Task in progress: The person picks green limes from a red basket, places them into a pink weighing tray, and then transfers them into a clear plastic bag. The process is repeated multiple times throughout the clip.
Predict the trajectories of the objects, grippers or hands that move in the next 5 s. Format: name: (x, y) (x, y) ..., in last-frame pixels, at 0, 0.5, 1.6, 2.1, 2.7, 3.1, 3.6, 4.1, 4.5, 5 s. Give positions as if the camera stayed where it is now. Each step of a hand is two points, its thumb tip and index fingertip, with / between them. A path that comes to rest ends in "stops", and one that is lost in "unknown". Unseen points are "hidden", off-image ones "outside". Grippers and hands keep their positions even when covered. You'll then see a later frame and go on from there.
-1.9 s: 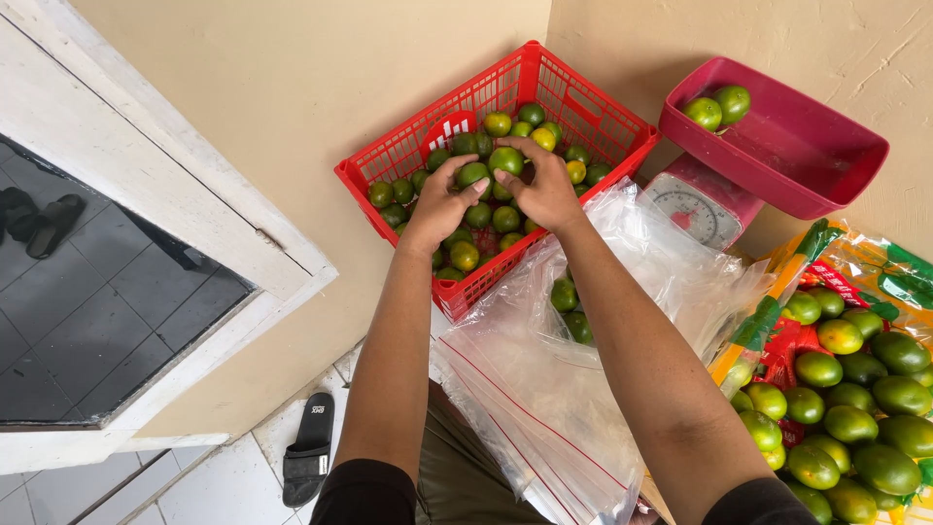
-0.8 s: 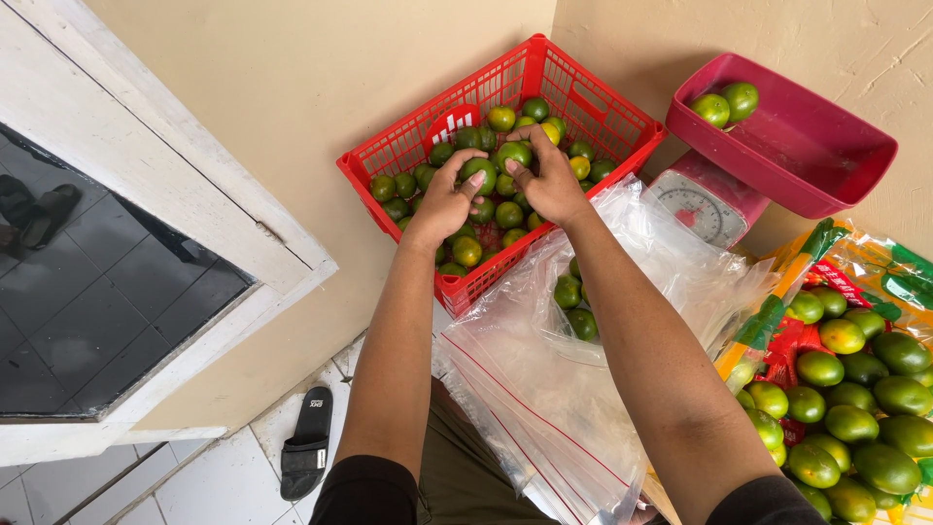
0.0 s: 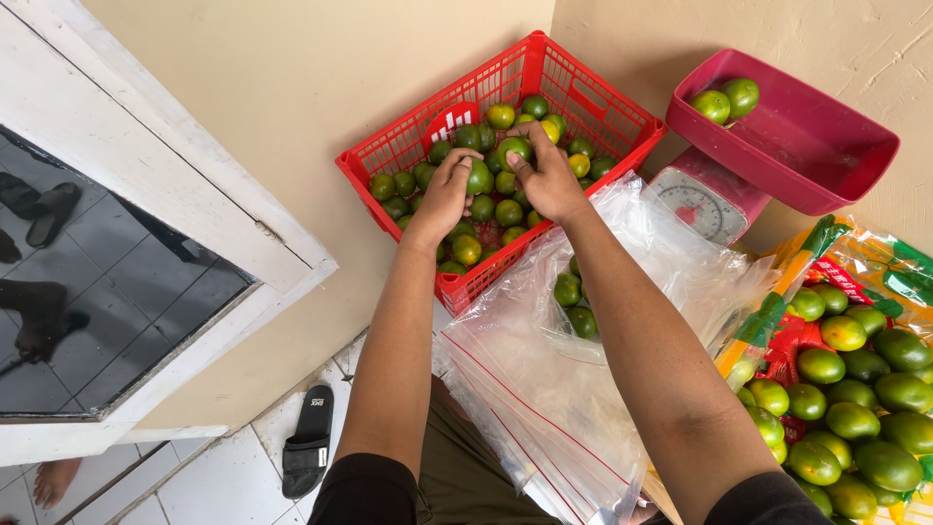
dark green lime: (474, 175) (451, 164) (480, 168) (492, 168) stops
left hand: (461, 161)/(481, 160) (437, 152)/(449, 150) (482, 161)/(472, 156) (479, 166)/(484, 150) (481, 167)/(489, 149) (479, 168)/(483, 152) stops
right hand: (509, 151)/(505, 138) (493, 164)/(502, 143) (496, 172)/(486, 145) (498, 162)/(487, 147) (492, 165)/(485, 151) (493, 164)/(486, 149) (486, 167)/(492, 149) (492, 163)/(490, 151) stops

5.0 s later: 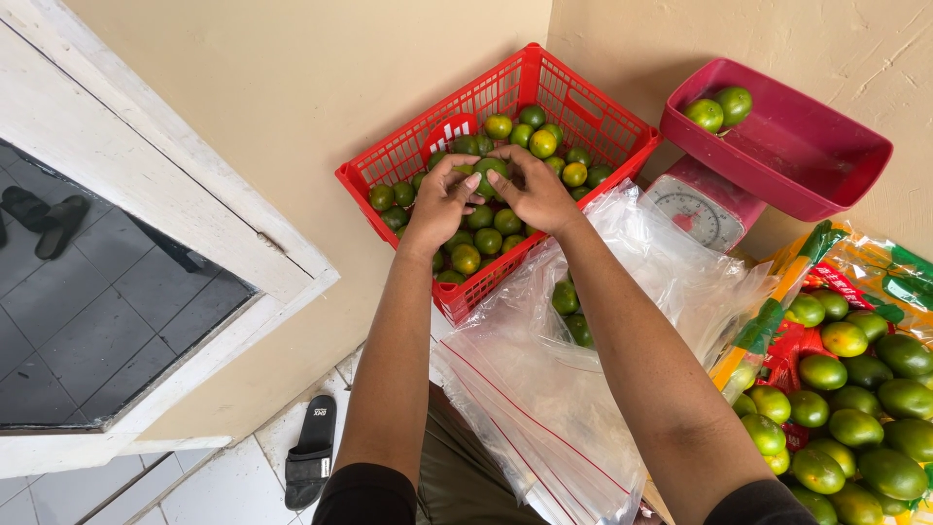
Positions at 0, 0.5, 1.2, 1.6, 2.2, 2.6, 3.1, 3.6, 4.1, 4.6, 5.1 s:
dark green lime: (491, 176) (493, 178) (541, 161) (697, 88) (775, 125) (768, 131) stops
left hand: (476, 175)/(479, 160) (483, 179)/(478, 167) (485, 177)/(487, 174) (503, 186)/(501, 189) (768, 190)/(768, 139) (745, 192)/(733, 150) (686, 172)/(685, 138) (495, 228)/(492, 211) (482, 269)/(480, 259) (487, 247)/(478, 240) (445, 179)/(463, 184)
right hand: (488, 169)/(485, 157) (499, 162)/(487, 156) (552, 147)/(527, 138) (672, 92)/(697, 73) (756, 116)/(767, 109) (767, 125)/(772, 116) (767, 92)/(767, 91) (518, 191)/(503, 180) (514, 251)/(515, 246) (518, 253)/(515, 251) (499, 235)/(495, 220)

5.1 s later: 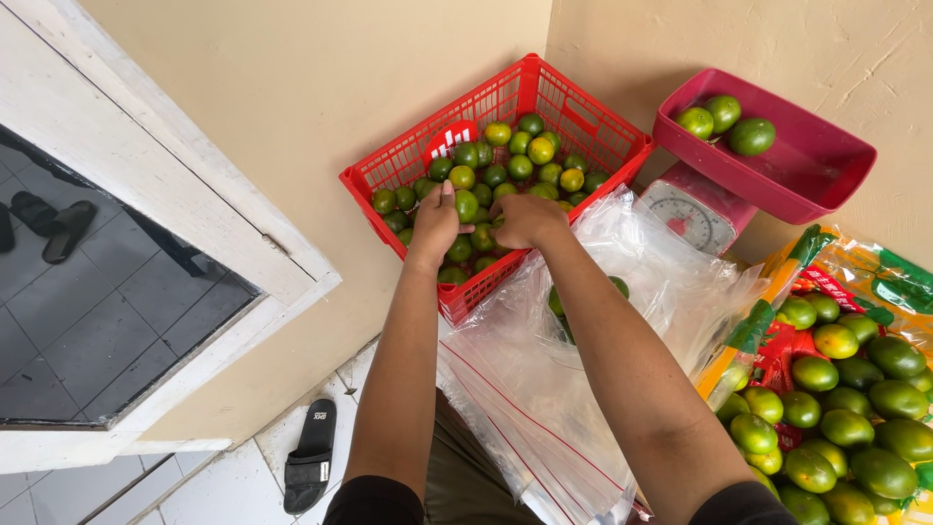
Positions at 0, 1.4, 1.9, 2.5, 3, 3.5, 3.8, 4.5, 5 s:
yellow-green lime: (464, 206) (471, 194) (453, 186) (471, 191) (474, 188) (478, 190) (477, 191) stops
left hand: (444, 180)/(461, 186) (480, 184)/(478, 175) (474, 181)/(457, 177) (462, 171)/(475, 183) (468, 171)/(472, 173) (468, 172)/(484, 169) (469, 171)/(485, 171) (467, 167)/(483, 179) (476, 181)/(474, 171)
right hand: (496, 234)/(492, 220) (500, 194)/(498, 175) (501, 190)/(496, 167) (492, 194)/(493, 170) (500, 190)/(502, 165) stops

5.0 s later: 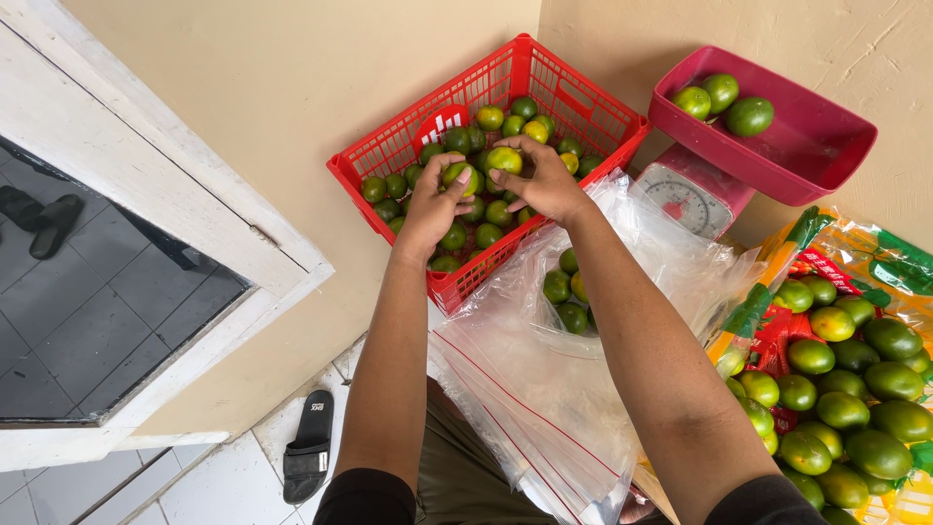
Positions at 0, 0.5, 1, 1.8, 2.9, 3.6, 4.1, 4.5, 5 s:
yellow-green lime: (459, 179) (465, 176) (465, 211) hidden hidden hidden hidden hidden hidden
yellow-green lime: (503, 163) (503, 161) (502, 164) (482, 175) (537, 130) (730, 115) (706, 127) (713, 130) (713, 130)
left hand: (465, 170)/(463, 160) (481, 184)/(461, 158) (475, 218)/(469, 196) (481, 182)/(479, 155) (538, 151)/(521, 123) (700, 175)/(697, 121) (682, 176)/(696, 122) (680, 174)/(698, 121) (450, 190)/(448, 173)
right hand: (491, 173)/(495, 150) (502, 160)/(495, 143) (504, 163)/(497, 143) (491, 160)/(484, 155) (540, 128)/(551, 109) (726, 98)/(744, 102) (722, 112)/(727, 111) (745, 90)/(746, 87) (521, 126)/(521, 117)

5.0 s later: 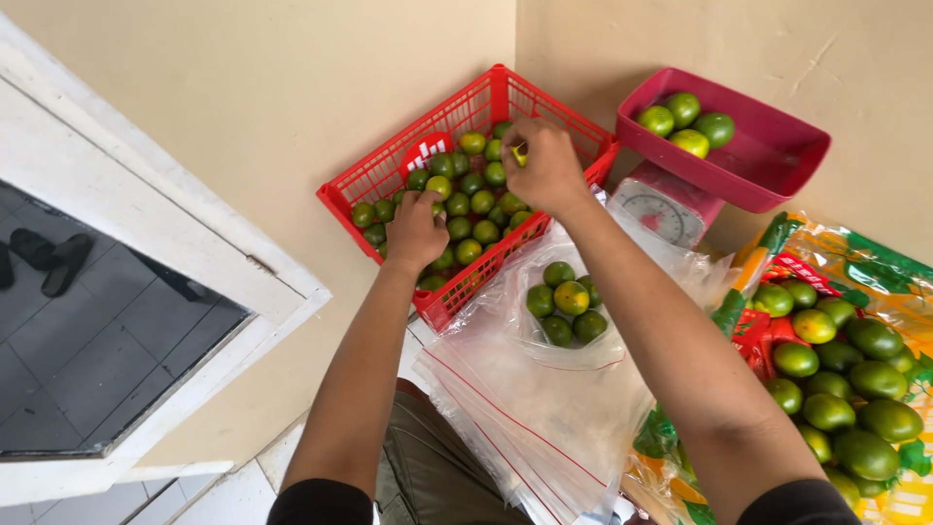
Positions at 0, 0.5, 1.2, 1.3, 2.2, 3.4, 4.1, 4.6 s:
left hand: (442, 215)/(440, 199) (433, 263)/(436, 257) (440, 264)/(438, 257) (444, 261)/(445, 252) (432, 194)/(442, 180) (430, 193)/(436, 181) (417, 184)/(439, 186) (441, 193)/(440, 178)
right hand: (505, 152)/(505, 144) (484, 256)/(447, 222) (478, 263)/(447, 230) (475, 260)/(445, 219) (476, 173)/(468, 166) (469, 173)/(461, 162) (467, 173)/(463, 162) (464, 182)/(468, 166)

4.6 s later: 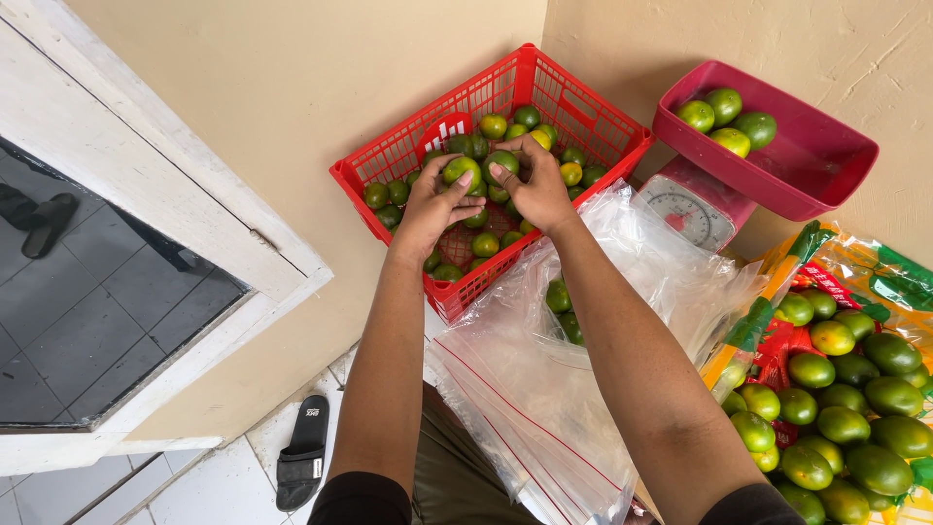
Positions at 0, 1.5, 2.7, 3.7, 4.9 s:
left hand: (468, 173)/(465, 158) (450, 152)/(463, 152) (474, 177)/(462, 158) (453, 214)/(445, 207) (471, 240)/(472, 204)
right hand: (491, 163)/(495, 146) (522, 137)/(493, 136) (504, 156)/(486, 144) (472, 205)/(483, 185) (483, 195)/(520, 176)

